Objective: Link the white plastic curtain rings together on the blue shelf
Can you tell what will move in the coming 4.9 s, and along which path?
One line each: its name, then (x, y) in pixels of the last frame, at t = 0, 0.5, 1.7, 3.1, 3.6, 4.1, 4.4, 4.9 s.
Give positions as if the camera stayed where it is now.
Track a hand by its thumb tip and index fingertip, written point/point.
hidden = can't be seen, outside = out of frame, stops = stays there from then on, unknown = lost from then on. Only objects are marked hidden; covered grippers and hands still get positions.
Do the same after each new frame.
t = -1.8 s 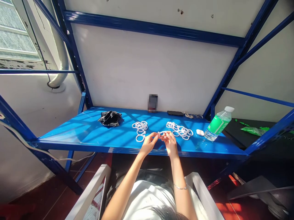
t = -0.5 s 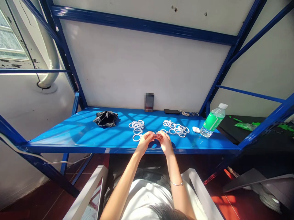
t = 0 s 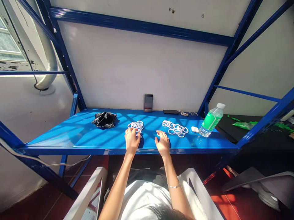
white plastic curtain ring: (159, 133) (152, 133) (155, 138) hidden hidden hidden hidden hidden
white plastic curtain ring: (171, 131) (171, 131) (171, 131) (170, 131) (157, 132) (154, 135) (155, 136) (157, 139)
left hand: (138, 132)/(138, 131) (152, 131)/(152, 133) (155, 133)/(151, 141) (138, 133)/(139, 131) (151, 133)/(151, 133) (154, 132)/(156, 135) (157, 135)/(157, 139) (158, 135)/(154, 145)
right hand: (157, 137)/(155, 132) (155, 136)/(153, 132) (158, 134)/(158, 140) (165, 135)/(165, 131) (159, 135)/(157, 131) (158, 134)/(157, 130) (156, 135)/(156, 136) (157, 135)/(160, 142)

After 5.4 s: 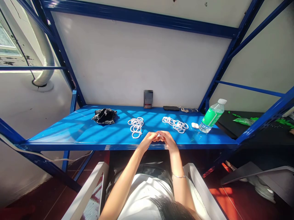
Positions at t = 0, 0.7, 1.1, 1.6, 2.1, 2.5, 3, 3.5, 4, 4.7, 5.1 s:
white plastic curtain ring: (181, 130) (181, 130) (180, 130) (165, 132) (154, 133) (155, 134) (157, 136) (154, 133) hidden hidden hidden
left hand: (159, 131)/(153, 140) (154, 130)/(151, 138) (139, 129)/(140, 129) (140, 128)/(140, 126) (155, 129)/(156, 131) (157, 131)/(156, 134) (159, 133)/(154, 141) (154, 130)/(153, 136) (140, 128)/(141, 129) (140, 129)/(141, 128) (144, 130)/(145, 130)
right hand: (159, 131)/(163, 139) (160, 129)/(159, 136) (179, 130)/(178, 128) (166, 134)/(164, 132) (158, 134)/(156, 134) (158, 132)/(156, 132) (158, 131)/(158, 140) (161, 130)/(158, 133) (169, 131)/(167, 129) (167, 131)/(166, 130) (168, 131)/(164, 132)

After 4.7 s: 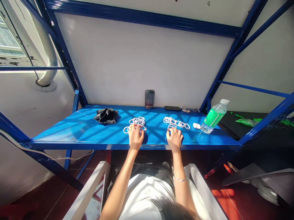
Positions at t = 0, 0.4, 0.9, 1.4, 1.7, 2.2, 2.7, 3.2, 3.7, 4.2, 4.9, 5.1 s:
white plastic curtain ring: (172, 127) (170, 127) (163, 127) (155, 129) (158, 132) (156, 136) (159, 136) (149, 130) (138, 127) (138, 126) hidden hidden
white plastic curtain ring: hidden hidden hidden (170, 129) (170, 129) (170, 129) (170, 129) (170, 130) (170, 131) (161, 133) (159, 134) (159, 135)
left hand: (141, 129)/(142, 128) (145, 130)/(146, 130) (155, 130)/(156, 129) (154, 130)/(155, 134) (159, 136)/(157, 137) (157, 133)/(155, 139) (160, 131)/(154, 140) (149, 128)/(150, 135) (141, 129)/(144, 128) (142, 128)/(144, 128) (142, 127)/(142, 125) (147, 129)/(148, 128)
right hand: (168, 132)/(167, 130) (169, 131)/(165, 132) (166, 132)/(161, 134) (161, 133)/(157, 136) (160, 131)/(158, 130) (156, 135)/(156, 138) (162, 132)/(165, 140) (169, 130)/(165, 128) (169, 133)/(169, 134) (161, 132)/(160, 135) stops

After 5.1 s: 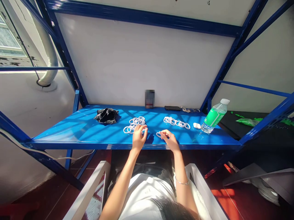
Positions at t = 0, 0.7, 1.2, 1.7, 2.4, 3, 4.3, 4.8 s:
white plastic curtain ring: (159, 134) (163, 135) (160, 133) (143, 122) hidden hidden hidden hidden
white plastic curtain ring: hidden hidden hidden hidden (164, 130) (164, 131) (156, 131) (154, 134)
left hand: (147, 129)/(148, 127) (164, 133)/(161, 139) (160, 129)/(155, 137) (147, 122)/(145, 127) (146, 133)/(149, 129) (149, 143)/(153, 136) (156, 137)/(158, 136) (155, 132)/(154, 135)
right hand: (161, 132)/(160, 135) (165, 131)/(165, 137) (165, 129)/(167, 138) (168, 119)/(164, 117) (164, 127)/(162, 125) (171, 123)/(166, 121) (157, 129)/(157, 134) (155, 132)/(154, 134)

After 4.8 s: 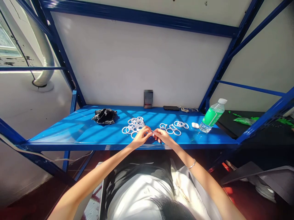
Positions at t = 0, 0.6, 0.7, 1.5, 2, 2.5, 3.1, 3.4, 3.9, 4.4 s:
white plastic curtain ring: (153, 134) (153, 135) (153, 135) (154, 136) (154, 132) (141, 126) hidden hidden hidden hidden
white plastic curtain ring: hidden hidden hidden hidden hidden (162, 129) (152, 130) (153, 130) (152, 133) (154, 132)
left hand: (154, 133)/(152, 136) (154, 133)/(150, 138) (154, 133)/(149, 139) (155, 133)/(150, 141) (154, 131)/(149, 137) (142, 125)/(142, 124) (147, 129)/(148, 127) (151, 130)/(152, 130) (153, 130)/(151, 134) (155, 130)/(153, 132)

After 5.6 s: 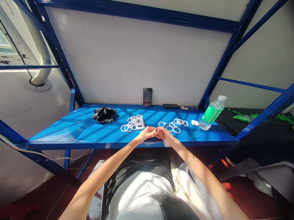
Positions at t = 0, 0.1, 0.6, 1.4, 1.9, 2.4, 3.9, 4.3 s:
white plastic curtain ring: (156, 131) (157, 130) (149, 124) (145, 125) hidden hidden (145, 127) (145, 127)
white plastic curtain ring: (162, 124) (162, 124) (159, 126) (154, 129) (153, 128) (154, 129) (156, 133) (157, 133)
left hand: (159, 132)/(156, 135) (159, 131)/(153, 134) (150, 125)/(150, 125) (148, 126)/(149, 124) (152, 127)/(153, 126) (155, 128)/(155, 130) (157, 132)/(153, 140) (158, 134)/(158, 140)
right hand: (158, 126)/(162, 133) (159, 125)/(163, 132) (156, 130)/(153, 125) (156, 130)/(151, 129) (157, 133)/(151, 134) (156, 129)/(155, 128) (156, 131)/(160, 138) (156, 133)/(161, 139)

